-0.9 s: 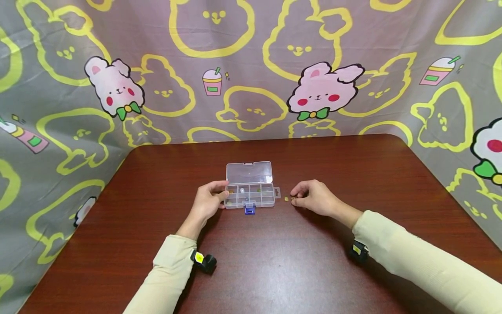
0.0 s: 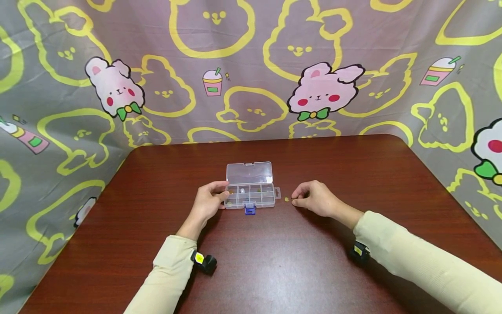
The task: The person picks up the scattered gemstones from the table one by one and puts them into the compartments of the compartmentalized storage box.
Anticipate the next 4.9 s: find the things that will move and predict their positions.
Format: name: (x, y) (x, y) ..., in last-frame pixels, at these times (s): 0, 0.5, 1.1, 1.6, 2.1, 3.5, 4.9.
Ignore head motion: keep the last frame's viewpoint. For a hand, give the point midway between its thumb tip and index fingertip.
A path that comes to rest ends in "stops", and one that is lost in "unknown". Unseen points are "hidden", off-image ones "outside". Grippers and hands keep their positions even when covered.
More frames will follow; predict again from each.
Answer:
small amber gemstone: (293, 199) (294, 200) (294, 200) (291, 199) (287, 196) (272, 194) (255, 195)
right hand: (293, 202) (295, 202) (296, 203) (293, 202) (288, 199) (272, 196) (255, 196)

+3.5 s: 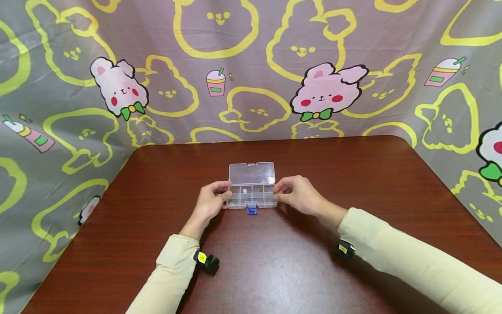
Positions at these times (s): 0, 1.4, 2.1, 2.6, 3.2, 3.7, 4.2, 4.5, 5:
small amber gemstone: (275, 194) (258, 195) (257, 197) stops
right hand: (275, 197) (257, 196) (258, 196) (269, 193) (283, 194) (288, 199) stops

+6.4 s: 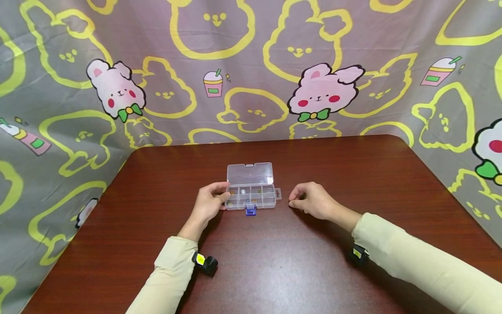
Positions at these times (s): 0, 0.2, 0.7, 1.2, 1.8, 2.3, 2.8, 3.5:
right hand: (291, 204) (293, 204) (295, 203) (293, 200) (288, 197) (281, 196) (277, 196) (272, 196)

